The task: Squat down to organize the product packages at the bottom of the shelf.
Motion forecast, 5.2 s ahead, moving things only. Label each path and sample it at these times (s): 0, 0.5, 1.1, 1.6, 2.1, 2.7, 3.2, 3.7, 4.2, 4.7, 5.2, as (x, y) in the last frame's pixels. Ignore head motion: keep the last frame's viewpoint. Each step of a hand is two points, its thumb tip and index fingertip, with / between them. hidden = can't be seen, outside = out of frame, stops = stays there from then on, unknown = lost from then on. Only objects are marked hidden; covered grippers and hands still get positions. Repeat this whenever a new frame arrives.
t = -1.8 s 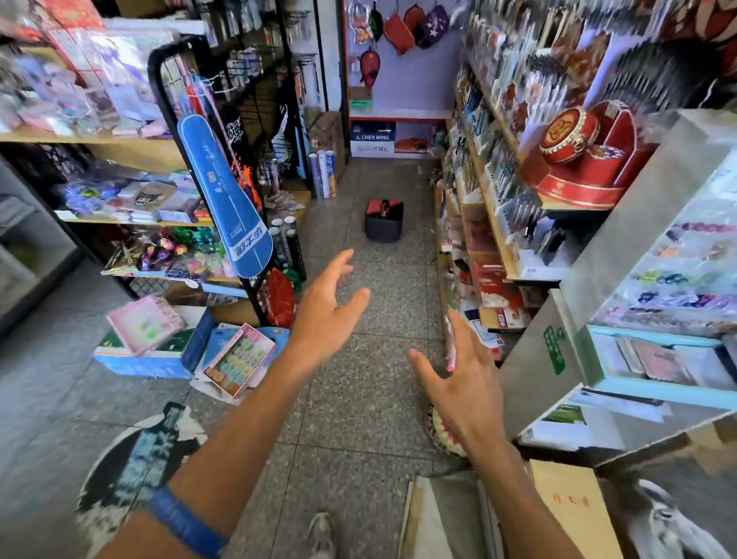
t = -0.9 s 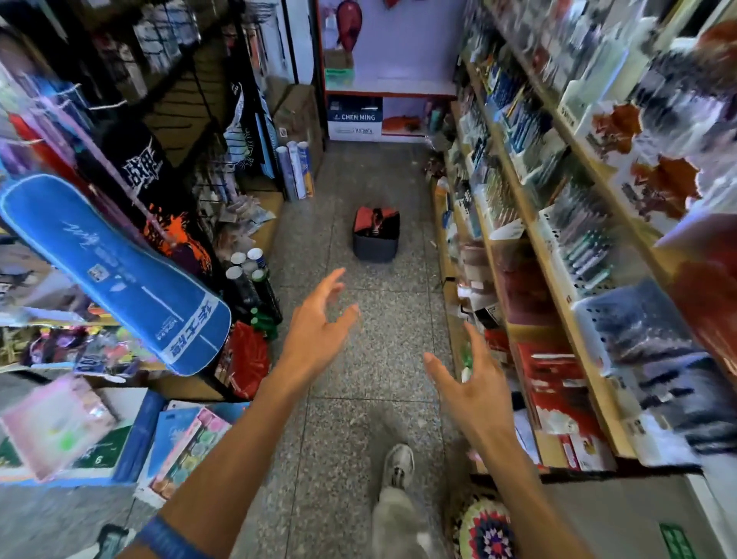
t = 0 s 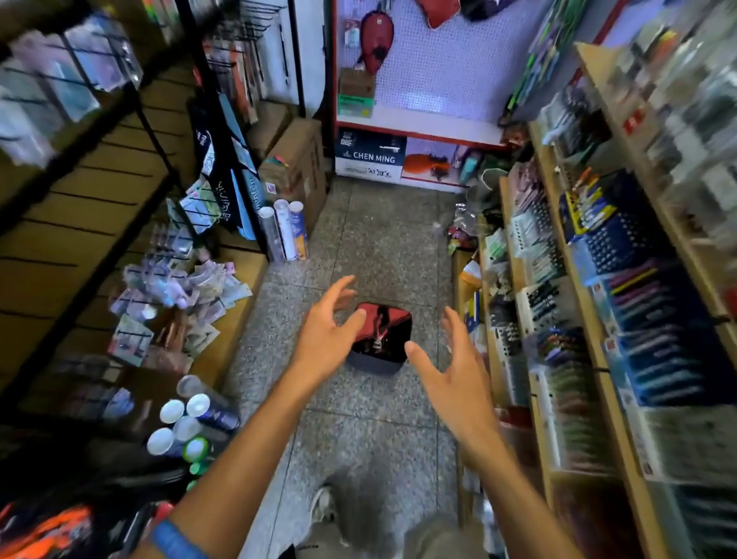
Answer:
purple correction tape pack: hidden hidden hidden hidden hidden hidden hidden (212, 272) (212, 272) (201, 277) (197, 279)
beige correction tape pack: hidden hidden hidden hidden hidden hidden hidden (216, 283) (216, 283) (216, 283) (201, 282)
left hand: (362, 310)/(354, 275) (355, 188)/(348, 171) (214, 185)/(185, 173) (154, 182)/(116, 170) (181, 210)/(145, 209) (179, 266)/(157, 263) (228, 273)/(210, 268) (263, 286)/(246, 283) (236, 284)/(218, 283) (222, 297)/(210, 297) (219, 297)/(210, 293)
right hand: (410, 340)/(448, 301) (400, 188)/(409, 168) (258, 166)/(255, 154) (189, 157)/(184, 158) (205, 202)/(194, 196) (223, 274)/(208, 265) (258, 276)/(242, 265) (275, 283)/(261, 268) (241, 275)/(233, 263) (223, 283)/(201, 274) (213, 272)/(198, 271)

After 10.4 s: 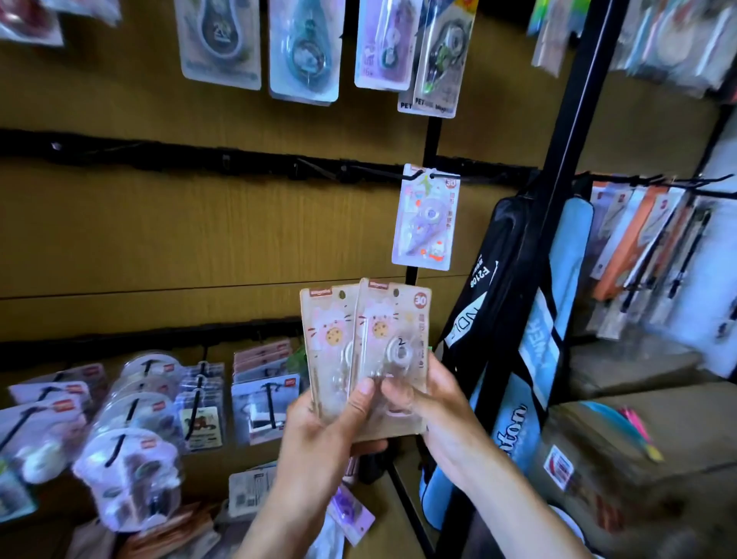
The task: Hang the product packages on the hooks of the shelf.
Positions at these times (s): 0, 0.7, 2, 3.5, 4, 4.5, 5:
beige correction tape pack: (391, 357) (499, 229) (441, 221) stops
beige correction tape pack: (328, 352) (328, 355) (315, 351) (500, 229) (494, 233) (496, 227) (469, 231)
left hand: (372, 382)/(377, 370) (342, 371)/(342, 359) (326, 372)/(326, 355) (336, 392)/(340, 368) (337, 396)/(341, 375) stops
right hand: (376, 381)/(381, 351) (500, 233)/(498, 229) (436, 260)/(450, 276) (510, 238)/(505, 240) (505, 241)/(498, 244) (504, 233)/(489, 240) (477, 235)/(472, 243)

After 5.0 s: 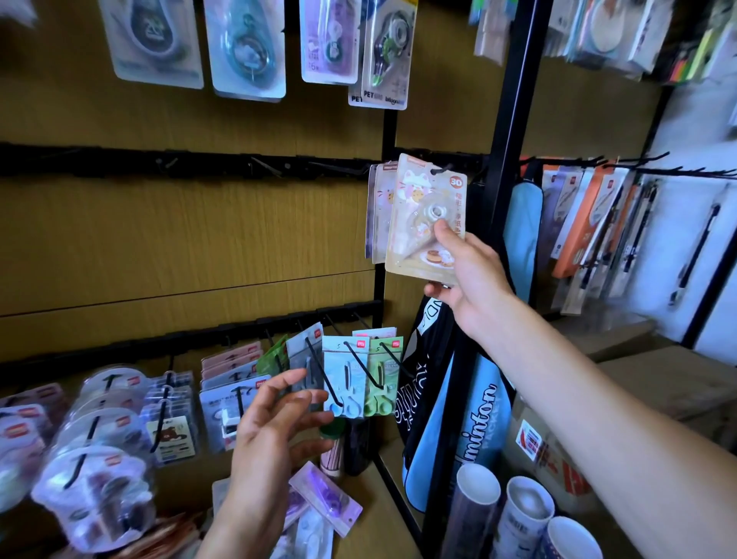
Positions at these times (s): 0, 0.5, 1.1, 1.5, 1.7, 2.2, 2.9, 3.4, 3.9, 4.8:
beige correction tape pack: (427, 220) (405, 217) hidden hidden hidden hidden hidden (407, 208) stops
pale blue-green correction tape pack: hidden hidden outside outside outside outside outside outside outside (265, 500)
white Deli correction tape pack: hidden hidden (314, 534) (314, 534) (309, 538) (313, 542) (308, 548) (295, 528) (259, 454) (226, 447)
lavender Moon correction tape pack: hidden hidden outside outside outside outside outside outside outside (156, 464)
left hand: (307, 394)/(310, 373) (272, 393)/(276, 374) outside outside outside outside outside outside (218, 517)/(244, 528) (226, 497)/(223, 448)
right hand: (431, 224)/(427, 232) (417, 245)/(424, 255) outside outside/(316, 554) outside/(301, 556) outside outside outside outside/(281, 533) (281, 474)/(274, 444)

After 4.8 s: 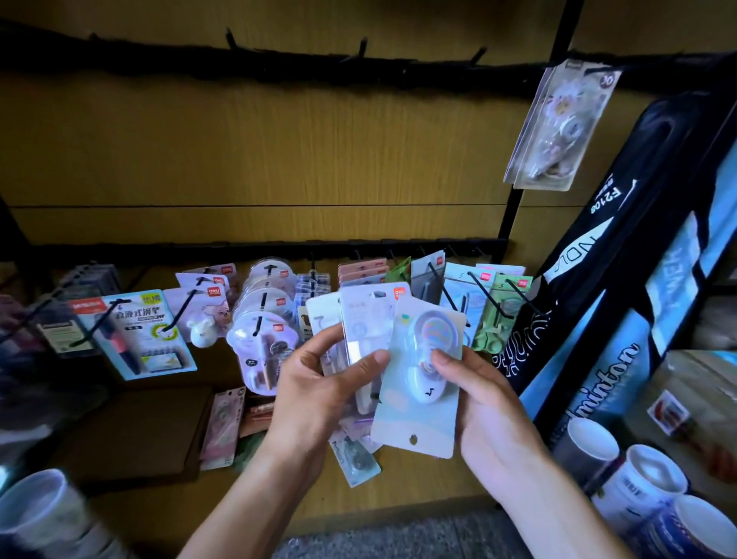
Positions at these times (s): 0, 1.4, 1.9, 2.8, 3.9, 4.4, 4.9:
pale blue-green correction tape pack: (419, 377) (453, 369) (468, 283) (519, 148) (491, 133) stops
white Deli correction tape pack: (371, 334) (400, 381) (334, 331) (350, 323) (420, 287) (467, 143) (440, 133)
lavender Moon correction tape pack: (328, 328) (341, 351) (270, 336) (286, 318) (327, 322) (331, 312) (338, 296)
left hand: (387, 366)/(379, 329) (411, 396)/(408, 366) (327, 318)/(338, 309) (353, 308)/(356, 292) (330, 301)/(336, 289) (353, 328)/(344, 291) (341, 316)/(335, 280)
right hand: (428, 362)/(417, 339) (448, 307)/(442, 308) (480, 282)/(481, 268) (542, 141)/(543, 140) (403, 316)/(410, 285) (470, 133)/(471, 121) (430, 122)/(436, 134)

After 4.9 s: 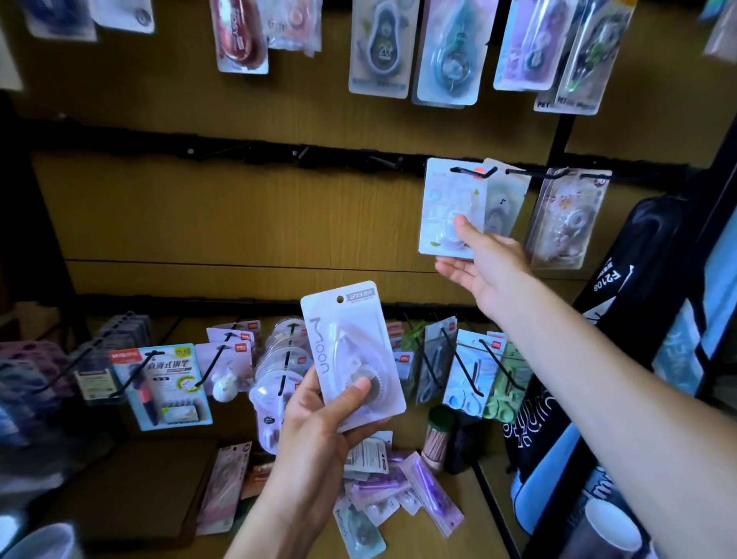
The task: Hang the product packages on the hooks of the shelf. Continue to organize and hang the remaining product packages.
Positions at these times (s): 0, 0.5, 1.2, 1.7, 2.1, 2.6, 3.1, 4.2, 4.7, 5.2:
lavender Moon correction tape pack: (354, 355) (368, 331) (395, 225) (382, 216) (382, 216) (382, 216) (382, 216) (382, 216) hidden hidden
pink pack with purple pen: (432, 492) (432, 492) (432, 492) (432, 492) (432, 492) (420, 475) (400, 483) (367, 516) outside outside
pink pack with purple pen: (378, 486) (378, 486) (378, 486) (378, 486) (378, 486) (378, 486) (367, 484) outside outside outside
left hand: (371, 386)/(365, 350) (359, 349)/(372, 328) (323, 335)/(351, 329) (299, 364)/(316, 362) outside (346, 505)/(345, 495) (362, 506)/(355, 493) (385, 546)/(371, 521) outside outside
right hand: (450, 216)/(454, 225) (362, 380)/(364, 353) (394, 251)/(393, 245) (383, 263)/(390, 271) outside (420, 497)/(439, 481) (385, 486)/(397, 491) (380, 553)/(373, 507) outside outside/(383, 549)

